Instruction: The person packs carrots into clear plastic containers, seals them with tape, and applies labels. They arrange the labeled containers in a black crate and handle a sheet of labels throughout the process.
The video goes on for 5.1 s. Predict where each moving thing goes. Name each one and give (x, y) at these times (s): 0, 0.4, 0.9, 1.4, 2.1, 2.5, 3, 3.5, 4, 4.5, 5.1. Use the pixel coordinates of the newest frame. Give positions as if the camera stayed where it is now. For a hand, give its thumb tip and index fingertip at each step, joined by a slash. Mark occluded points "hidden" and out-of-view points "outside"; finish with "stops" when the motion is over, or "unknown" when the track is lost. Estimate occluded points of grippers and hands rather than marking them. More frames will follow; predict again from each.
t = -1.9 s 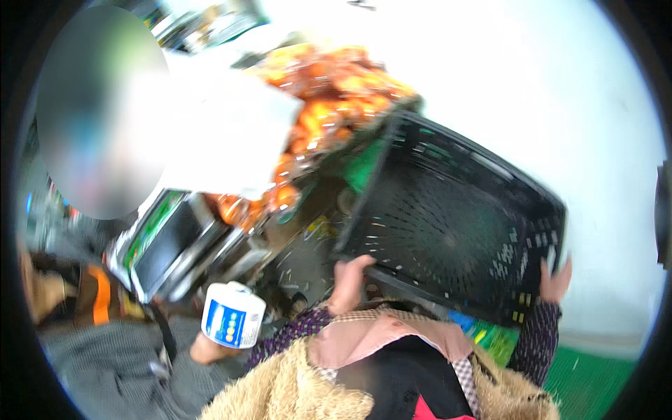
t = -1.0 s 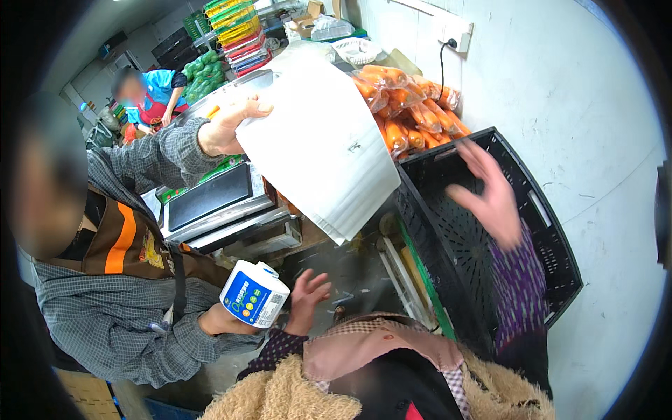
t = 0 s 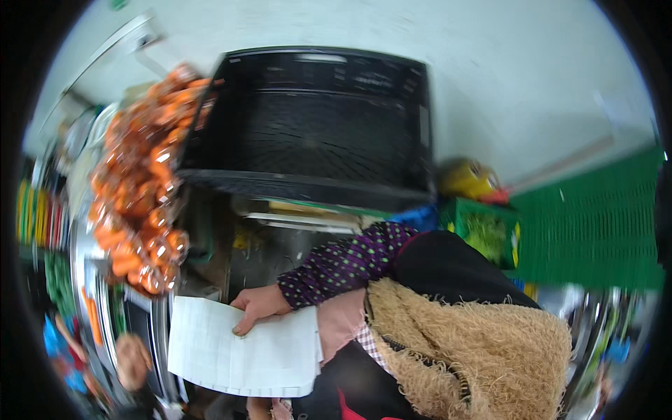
folded sheets of green labels: (244, 349) (290, 308) (463, 233) (502, 271) (464, 276) (500, 185) (468, 182) (468, 188) (466, 117) (368, 79) (362, 78)
roll of blue and white labels: (275, 335) (294, 301) (308, 274) (390, 244) (384, 238) (355, 242) (361, 261) (379, 252) (351, 223) (299, 85) (299, 101)
left hand: (246, 357)/(253, 343) (237, 325)/(246, 320) (197, 271)/(204, 270) (361, 216)/(370, 227) (381, 215)/(388, 232) (341, 221)/(355, 236) (344, 234)/(356, 245) (364, 234)/(375, 243) (325, 202)/(352, 204) (297, 83)/(289, 82) (332, 68)/(349, 76)
right hand: (239, 336)/(230, 334) (284, 282)/(277, 275) (460, 232)/(454, 221) (491, 273)/(489, 270) (465, 288)/(468, 285) (498, 198)/(498, 196) (462, 193)/(459, 194) (468, 201)/(467, 200) (486, 142)/(486, 127) (393, 76)/(389, 73) (391, 80)/(384, 72)

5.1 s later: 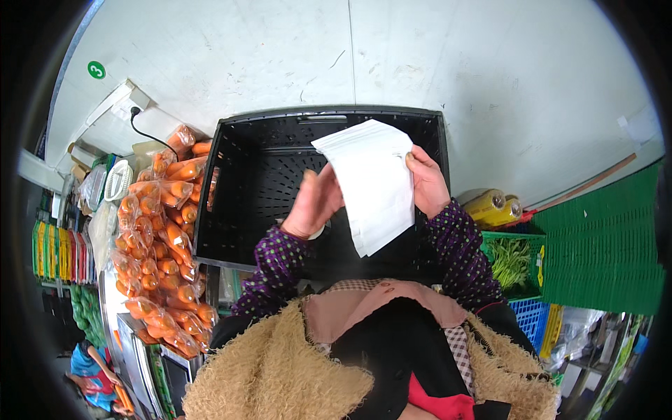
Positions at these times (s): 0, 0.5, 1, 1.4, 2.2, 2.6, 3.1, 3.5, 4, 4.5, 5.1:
folded sheets of green labels: (373, 184) (346, 181) (346, 182) (357, 182) (353, 182) (359, 188) (362, 182) (363, 187) (364, 166) (363, 174) (381, 177)
left hand: (329, 170)/(353, 165) (337, 168)/(350, 156) (350, 181)/(353, 159) (358, 186)/(352, 160) (354, 180)/(344, 161) (351, 180)/(342, 161) (352, 179)/(334, 167) (342, 180)/(325, 167) (299, 179)/(307, 175) (346, 198)/(350, 186) (376, 202)/(360, 191)
right hand: (407, 157)/(395, 144) (357, 192)/(356, 168) (372, 189)/(353, 166) (361, 191)/(352, 165) (358, 196)/(345, 173) (362, 193)/(349, 175) (374, 181)/(362, 178) (379, 181)/(372, 171) (424, 169)/(420, 157) (411, 172)/(396, 159) (401, 172)/(404, 172)

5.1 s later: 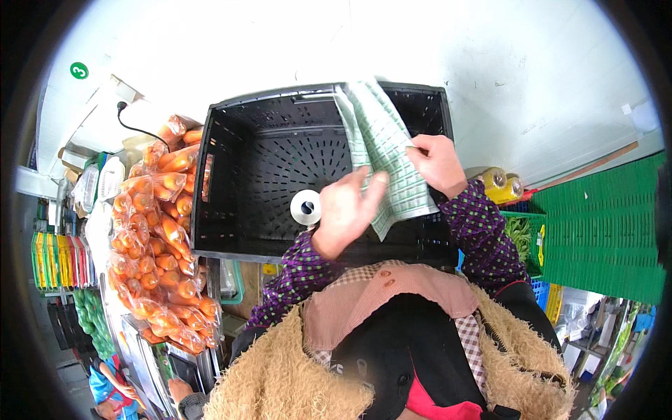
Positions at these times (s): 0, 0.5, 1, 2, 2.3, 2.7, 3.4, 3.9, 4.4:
folded sheets of green labels: (386, 155) (346, 134) hidden hidden hidden hidden hidden hidden hidden
left hand: (382, 183)/(364, 172) (288, 182)/(287, 164) (324, 175)/(323, 161) (302, 219)/(297, 213) (302, 206)/(297, 201) (301, 273)/(284, 269) (317, 328)/(310, 328) (229, 351)/(225, 350) (233, 343)/(230, 342)
right hand: (407, 150)/(409, 150) (406, 145)/(395, 133) unknown

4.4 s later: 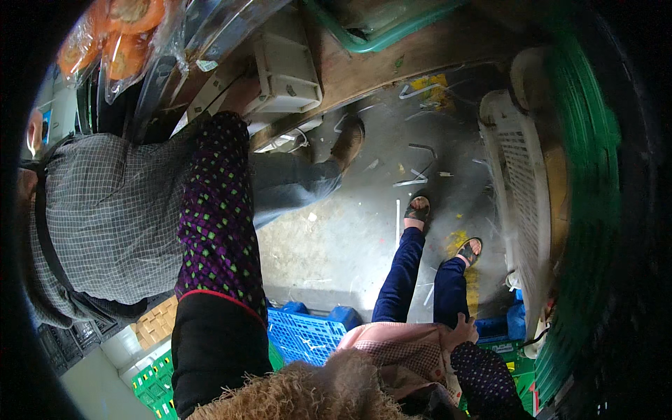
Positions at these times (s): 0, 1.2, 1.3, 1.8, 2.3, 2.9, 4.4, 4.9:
clear plastic tray: hidden hidden hidden hidden (269, 109) (402, 224) hidden hidden
left hand: (259, 88)/(259, 82) (222, 81)/(216, 90) (228, 72)/(223, 81) (260, 82)/(252, 74) (279, 94)/(279, 94) (421, 269)/(460, 245) unknown
right hand: (439, 329)/(463, 315) (447, 311)/(462, 303) (451, 308)/(465, 301) (458, 321)/(468, 315) (452, 333)/(462, 329) (456, 398)/(509, 384) unknown

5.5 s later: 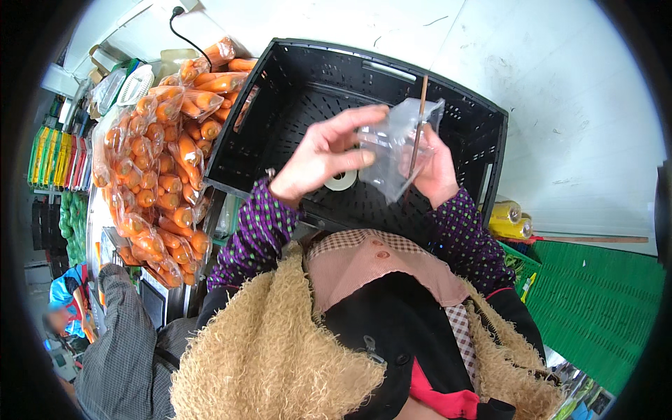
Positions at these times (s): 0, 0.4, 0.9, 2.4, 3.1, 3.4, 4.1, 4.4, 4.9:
roll of blue and white labels: (340, 178) (341, 177) (338, 176) (343, 154) (343, 139) (353, 138) (359, 139) (361, 140) (368, 143)
clear plastic tray: (399, 147) (413, 113) (399, 112) (345, 176) (365, 155) (394, 116) (389, 104) (395, 105) (397, 104)
thin brown wooden stick: (417, 136) (418, 126) (398, 128) hidden (372, 164) (375, 122) (378, 116) stops
left hand: (369, 157)/(384, 115) (344, 190)/(346, 163) (333, 172)/(332, 165) (332, 153)/(327, 156) (327, 139)/(333, 141) (339, 140)/(352, 129) (338, 142)/(348, 123) (341, 143)/(350, 121) (344, 141)/(356, 119)
right hand: (428, 124)/(407, 130) (449, 122)/(434, 128) (435, 131)/(420, 140) (364, 180)/(377, 197) (379, 170)/(381, 170) (389, 153)/(388, 159) (398, 145)/(394, 134) (395, 140)/(411, 156) (395, 137)/(407, 152)

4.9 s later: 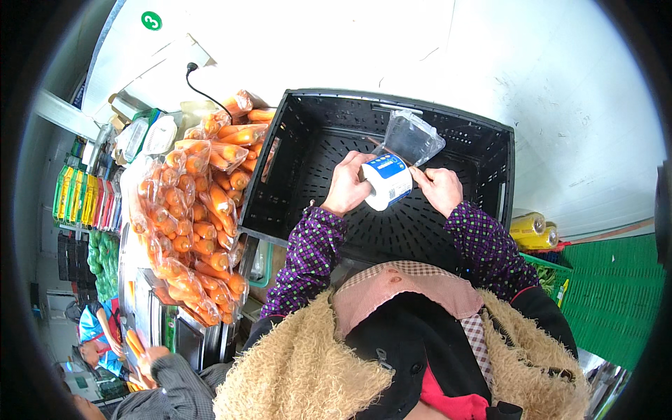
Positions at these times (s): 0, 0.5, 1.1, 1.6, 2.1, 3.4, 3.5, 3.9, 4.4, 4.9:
roll of blue and white labels: (386, 182) (377, 176) (407, 205) (390, 206) (375, 179) (369, 180) (374, 183) (376, 201) (334, 165) (345, 192)
clear plastic tray: (410, 140) (383, 133) (391, 134) (386, 151) hidden (360, 133) (360, 141) (359, 173) (357, 212) (357, 212)
thin brown wooden stick: (398, 156) (388, 153) (388, 138) (417, 196) hidden (413, 126) (423, 139) (425, 160) (401, 183) (401, 216)
left hand: (366, 181)/(374, 160) (358, 177)/(365, 158) (394, 203)/(404, 182) (375, 200)/(389, 181) (361, 184)/(368, 163) (363, 177)/(365, 158) (364, 184)/(369, 163) (360, 200)/(370, 185) (326, 171)/(322, 162) (337, 194)/(326, 192)
right hand: (412, 172)/(425, 184) (420, 168)/(418, 184) (420, 168)/(411, 181) (448, 118)/(434, 120) (377, 171)/(368, 151) (394, 141)/(395, 133) (392, 145)/(395, 142) (419, 125)/(410, 140) (403, 141)/(407, 166) (419, 219)/(411, 210)

